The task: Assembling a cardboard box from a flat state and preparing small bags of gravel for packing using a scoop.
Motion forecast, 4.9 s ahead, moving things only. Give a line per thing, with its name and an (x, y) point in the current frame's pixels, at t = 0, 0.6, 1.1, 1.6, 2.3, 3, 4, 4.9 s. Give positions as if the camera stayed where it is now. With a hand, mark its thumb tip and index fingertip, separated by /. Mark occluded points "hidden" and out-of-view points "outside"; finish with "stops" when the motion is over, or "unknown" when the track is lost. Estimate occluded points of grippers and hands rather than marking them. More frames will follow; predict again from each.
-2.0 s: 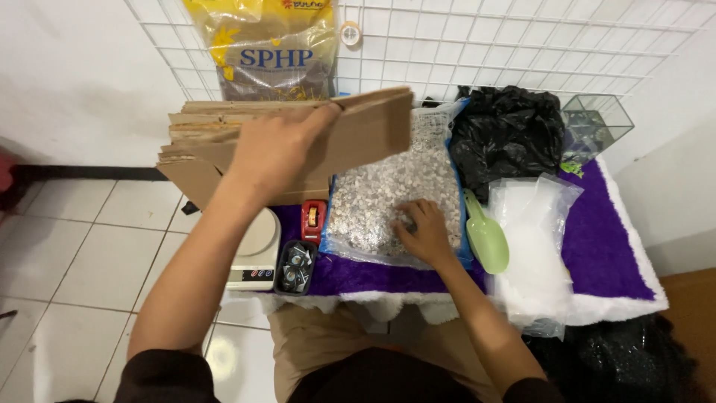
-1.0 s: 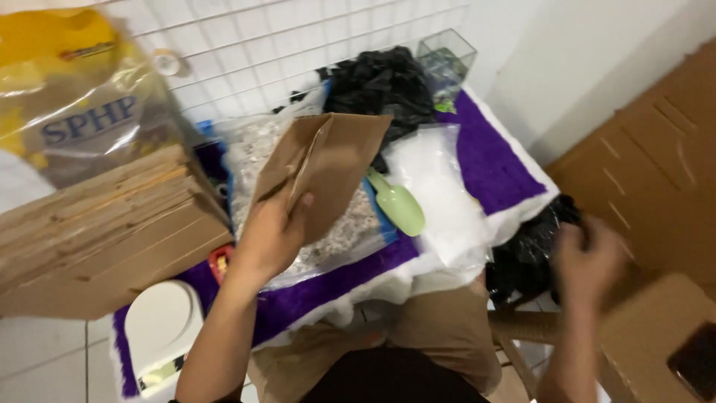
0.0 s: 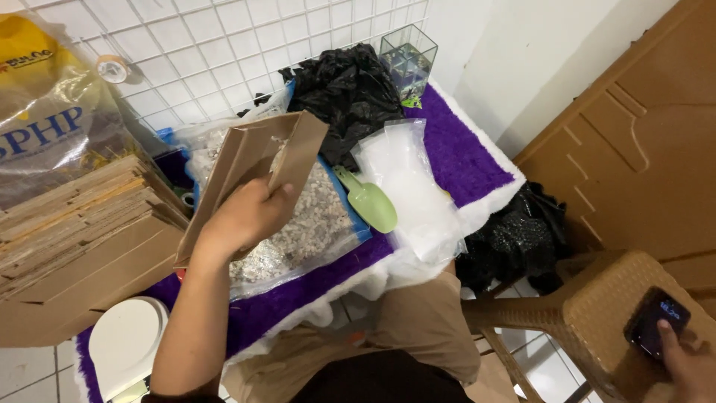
brown cardboard box: (255, 174) (411, 289) (478, 295) (499, 299) (512, 302) (511, 297) (492, 286) (485, 282)
left hand: (292, 187)/(277, 212) (405, 308)/(416, 301) (437, 272)/(401, 219) (471, 268)/(458, 246) (486, 269)/(466, 248) (485, 264)/(464, 247) (466, 258)/(444, 240) (461, 257)/(437, 237)
right hand: (662, 317)/(671, 331) (497, 330)/(515, 252) (513, 322)/(531, 298) (614, 340)/(652, 344) (629, 343)/(654, 351) (628, 315)/(665, 312) (633, 320)/(684, 332) (676, 361)/(708, 344)

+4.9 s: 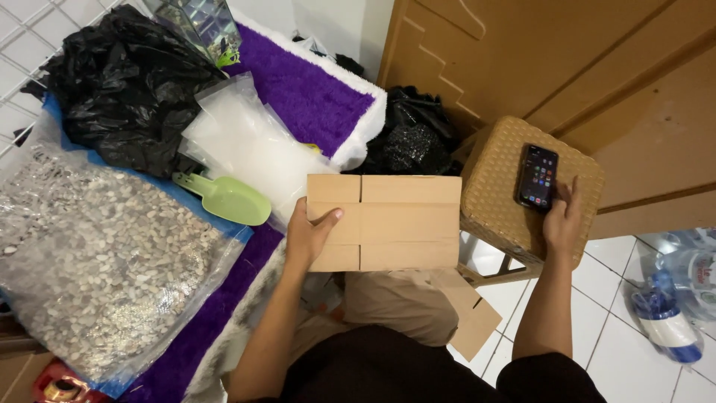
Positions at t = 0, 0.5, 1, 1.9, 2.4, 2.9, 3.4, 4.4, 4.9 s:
brown cardboard box: (383, 222) (382, 222) (383, 222) (382, 221) (383, 222) (391, 231) (404, 230) (409, 262) (420, 292)
left hand: (348, 211)/(322, 199) (345, 212)/(322, 201) (345, 212)/(324, 202) (346, 212)/(324, 201) (345, 212)/(323, 201) (349, 227)/(314, 196) (398, 264)/(402, 187) (385, 259)/(380, 248) (393, 293)/(373, 291)
right hand: (561, 203)/(578, 177) (552, 193)/(572, 172) (556, 203)/(573, 176) (555, 207)/(573, 178) (546, 205)/(572, 176) (538, 203)/(567, 177) (540, 208)/(569, 177) (537, 205)/(567, 176) (553, 205)/(573, 178)

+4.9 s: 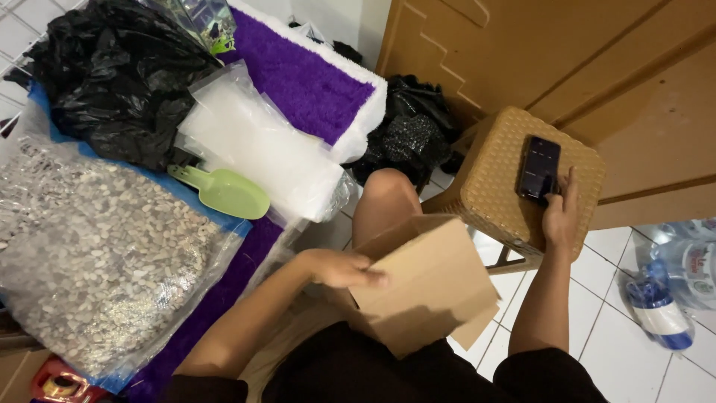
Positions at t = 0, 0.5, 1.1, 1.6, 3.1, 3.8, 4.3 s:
brown cardboard box: (420, 282) (408, 276) (411, 262) (373, 272) (385, 212) (219, 287) (135, 287)
left hand: (392, 284)/(372, 282) (379, 300)/(349, 291) (380, 269)/(376, 234) (332, 320)/(356, 313) (408, 274)/(400, 249) (225, 321)/(153, 286) (53, 297)/(0, 279)
right hand: (552, 195)/(572, 167) (551, 187)/(561, 166) (555, 192)/(570, 165) (553, 192)/(556, 166) (404, 228)/(407, 207) (230, 288)/(209, 238) (183, 275)/(159, 234)

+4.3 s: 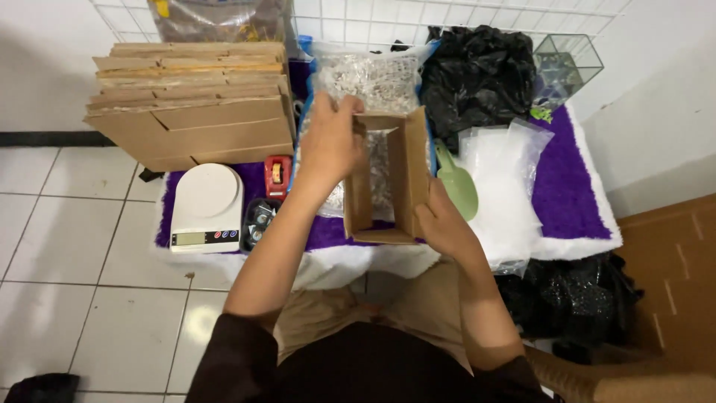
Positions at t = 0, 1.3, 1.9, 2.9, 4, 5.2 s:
brown cardboard box: (387, 179) (398, 192) (369, 207) (384, 231) (400, 181) (391, 143)
left hand: (357, 141)/(359, 109) (339, 235)/(342, 192) (319, 210)/(302, 193) (302, 176)/(314, 188) (364, 217)/(375, 212) (362, 179)/(355, 169)
right hand: (418, 202)/(424, 169) (428, 208)/(481, 162) (440, 186)/(444, 151) (495, 203)/(447, 172) (474, 198)/(491, 190) (425, 175)/(431, 175)

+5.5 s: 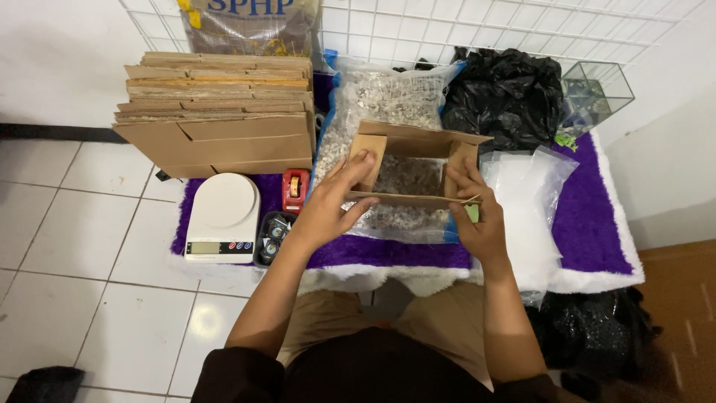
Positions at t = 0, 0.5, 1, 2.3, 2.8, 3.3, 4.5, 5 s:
brown cardboard box: (414, 168) (414, 166) (413, 166) (411, 173) (413, 171) (421, 198) (410, 320) (397, 216)
left hand: (380, 202)/(377, 165) (381, 199)/(380, 169) (375, 184)/(377, 167) (370, 170)/(360, 131) (370, 158)/(363, 134) (383, 214)/(373, 181) (416, 309)/(396, 271) (414, 182)/(419, 147)
right hand: (446, 201)/(454, 196) (450, 198)/(462, 165) (467, 192)/(452, 186) (458, 179)/(483, 145) (462, 179)/(467, 158) (471, 184)/(479, 157) (417, 305)/(413, 257) (409, 188)/(421, 148)

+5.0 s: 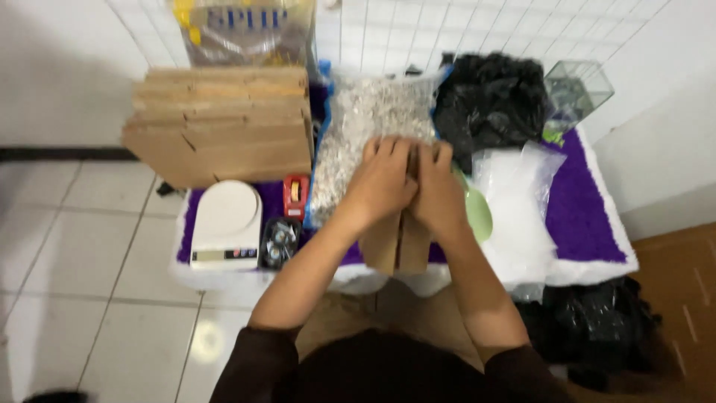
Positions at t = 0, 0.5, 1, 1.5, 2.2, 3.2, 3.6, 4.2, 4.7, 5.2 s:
brown cardboard box: (397, 213) (400, 208) (402, 204) (405, 199) (399, 195) (396, 188) (397, 190) (399, 185) (419, 169) (395, 169)
left hand: (412, 180)/(414, 146) (402, 166)/(404, 142) (403, 164)/(403, 152) (413, 145)/(425, 130) (410, 146)/(417, 134) (397, 140)/(411, 122) (395, 128)/(381, 110) (407, 142)/(390, 103) (380, 212)/(343, 175) (365, 160)/(318, 130)
right hand: (407, 185)/(416, 147) (403, 179)/(411, 132) (399, 173)/(427, 124) (422, 166)/(445, 129) (423, 169)/(423, 144) (411, 179)/(403, 149) (414, 167)/(425, 143) (412, 127)/(411, 124) (480, 163)/(461, 153) (420, 186)/(423, 169)

